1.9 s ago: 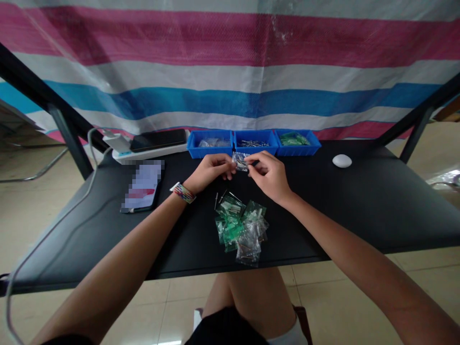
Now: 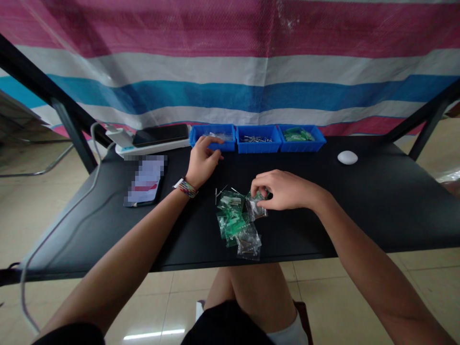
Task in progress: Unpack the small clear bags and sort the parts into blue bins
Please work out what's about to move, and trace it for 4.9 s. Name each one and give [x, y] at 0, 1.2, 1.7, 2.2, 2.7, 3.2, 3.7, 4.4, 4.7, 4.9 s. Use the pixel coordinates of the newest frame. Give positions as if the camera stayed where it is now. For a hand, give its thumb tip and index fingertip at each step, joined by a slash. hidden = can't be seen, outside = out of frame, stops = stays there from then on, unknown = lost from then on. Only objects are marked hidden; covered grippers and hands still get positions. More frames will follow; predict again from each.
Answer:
small clear bag of parts: [255, 207] [247, 182] [250, 166] [246, 159] [247, 160] [245, 157] [247, 156] [210, 135] [215, 138] hidden
left hand: [220, 152]/[224, 145] [227, 150]/[229, 158] [246, 170]/[241, 173] [242, 156]/[237, 175] [242, 158]/[238, 165] [241, 152]/[236, 173] [244, 156]/[238, 163] [212, 138]/[204, 134] [205, 139]/[200, 136] [213, 141]/[210, 140]
right hand: [260, 203]/[258, 201] [251, 186]/[258, 183] [252, 164]/[256, 161] [253, 162]/[253, 163] [259, 158]/[254, 144] [252, 160]/[250, 159] [254, 159]/[253, 145] [249, 188]/[254, 186] [254, 198]/[253, 194] [251, 194]/[249, 191]

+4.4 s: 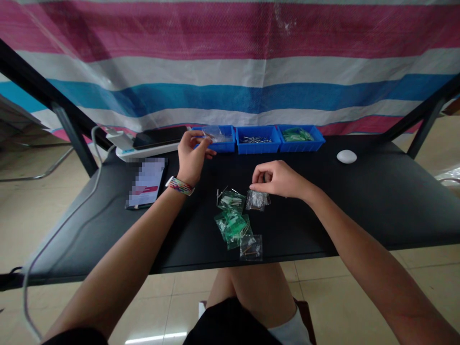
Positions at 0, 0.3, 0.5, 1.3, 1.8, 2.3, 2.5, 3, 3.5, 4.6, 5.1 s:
small clear bag of parts: [256, 200] [256, 202] [256, 198] [245, 170] [245, 165] [244, 162] [246, 164] [246, 165] [246, 163] [245, 158] [244, 154]
left hand: [212, 139]/[204, 136] [205, 141]/[200, 138] [213, 143]/[210, 141] [248, 164]/[242, 163] [247, 163]/[240, 164] [242, 154]/[239, 168] [246, 161]/[241, 167] [247, 161]/[241, 167] [243, 152]/[240, 174] [244, 155]/[240, 170] [242, 157]/[236, 160]
right hand: [249, 188]/[255, 187] [255, 198]/[254, 195] [252, 195]/[250, 191] [247, 168]/[251, 163] [246, 168]/[251, 166] [254, 163]/[250, 164] [255, 165]/[247, 164] [250, 161]/[252, 162] [254, 162]/[250, 163] [252, 161]/[247, 157] [254, 167]/[243, 149]

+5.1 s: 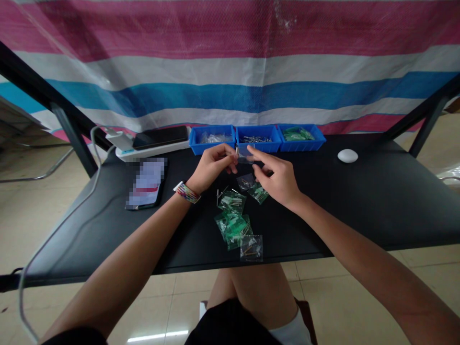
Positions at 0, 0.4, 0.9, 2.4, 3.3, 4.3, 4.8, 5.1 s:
small clear bag of parts: [244, 154] [212, 142] hidden hidden hidden hidden hidden hidden
small clear bag of parts: [246, 181] [245, 181] [247, 174] [248, 158] [250, 161] [246, 157] [212, 143] hidden
left hand: [242, 157]/[236, 160] [215, 137]/[211, 142] [222, 146]/[221, 149] [240, 155]/[240, 153] [249, 163]/[243, 163] [245, 159]/[240, 161] [218, 142]/[209, 143] [217, 147]/[213, 139]
right hand: [254, 167]/[244, 148] [247, 183]/[242, 172] [249, 174]/[244, 164] [257, 157]/[250, 156] [253, 156]/[255, 164] [256, 164]/[254, 158] [268, 184]/[262, 182] [267, 185]/[266, 187]

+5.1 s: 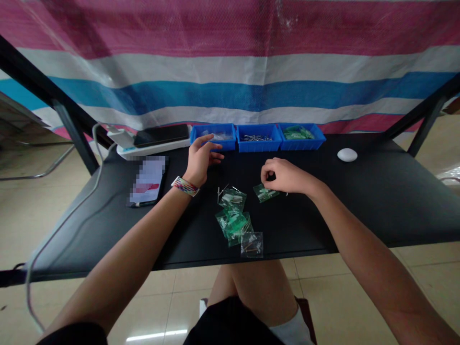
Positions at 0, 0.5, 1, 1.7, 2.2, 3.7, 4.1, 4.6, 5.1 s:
small green bag of parts: [266, 192] [255, 165] [250, 157] [250, 154] [250, 153] [294, 128] [294, 134] hidden hidden
left hand: [218, 146]/[214, 137] [225, 148]/[225, 135] [250, 159]/[242, 162] [244, 150]/[239, 167] [246, 154]/[239, 159] [245, 159]/[245, 160] [244, 159]/[244, 161] [245, 159]/[244, 162] [246, 171]/[247, 173]
right hand: [267, 184]/[266, 185] [258, 165]/[257, 154] [254, 159]/[257, 156] [256, 156]/[256, 157] [256, 156]/[256, 145] [300, 125]/[295, 119] [307, 136]/[301, 131] [290, 137]/[287, 129] [287, 137]/[280, 131]

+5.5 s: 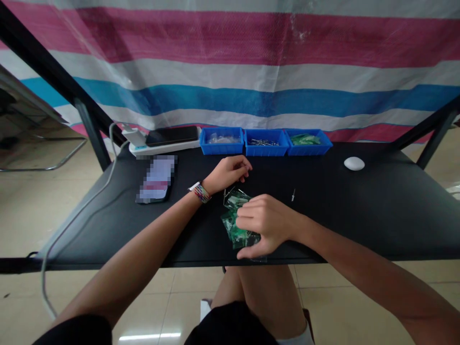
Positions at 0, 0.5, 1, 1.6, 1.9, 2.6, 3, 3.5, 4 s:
small clear bag of parts: [256, 253] [260, 213] [260, 211] [263, 206] [264, 176] [256, 167] [257, 158] [256, 162] [254, 164]
pile of green bags: [236, 220] [235, 206] stops
left hand: [249, 169]/[251, 171] [249, 169]/[251, 170] [249, 170]/[251, 171] [247, 164]/[250, 166] [244, 157]/[246, 161] [254, 165]/[252, 169] [256, 164]/[254, 167] [256, 166]/[250, 165] [252, 154]/[250, 171]
right hand: [234, 260]/[250, 236] [246, 219]/[263, 204] [263, 208]/[267, 206] [264, 200]/[265, 200] [265, 173]/[262, 162] [261, 165]/[260, 164] [263, 162]/[261, 158] [258, 165]/[258, 157] [261, 164]/[256, 163]

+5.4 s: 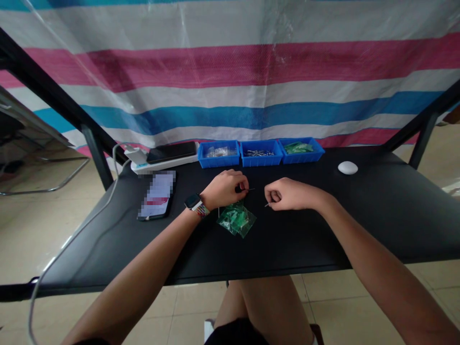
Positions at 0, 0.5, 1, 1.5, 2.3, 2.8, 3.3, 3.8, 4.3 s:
thin metal pin: [267, 204] [256, 183] [256, 180] [256, 177] [256, 170] [254, 173] [256, 173] [255, 176] [259, 167]
thin metal pin: [250, 190] [252, 180] [253, 182] [252, 178] [255, 181] [253, 193] stops
left hand: [245, 193]/[247, 192] [254, 180]/[251, 179] [256, 183]/[254, 182] [254, 179]/[253, 176] [250, 181]/[248, 181] [250, 172]/[250, 182] [251, 176]/[249, 180] [251, 176]/[248, 181] [253, 182]/[248, 179]
right hand: [273, 208]/[273, 206] [254, 190]/[257, 188] [255, 180]/[257, 178] [255, 176]/[258, 177] [260, 170]/[263, 174] [258, 173]/[261, 175] [260, 169]/[263, 178] [259, 175]/[262, 176] [264, 166]/[267, 169]

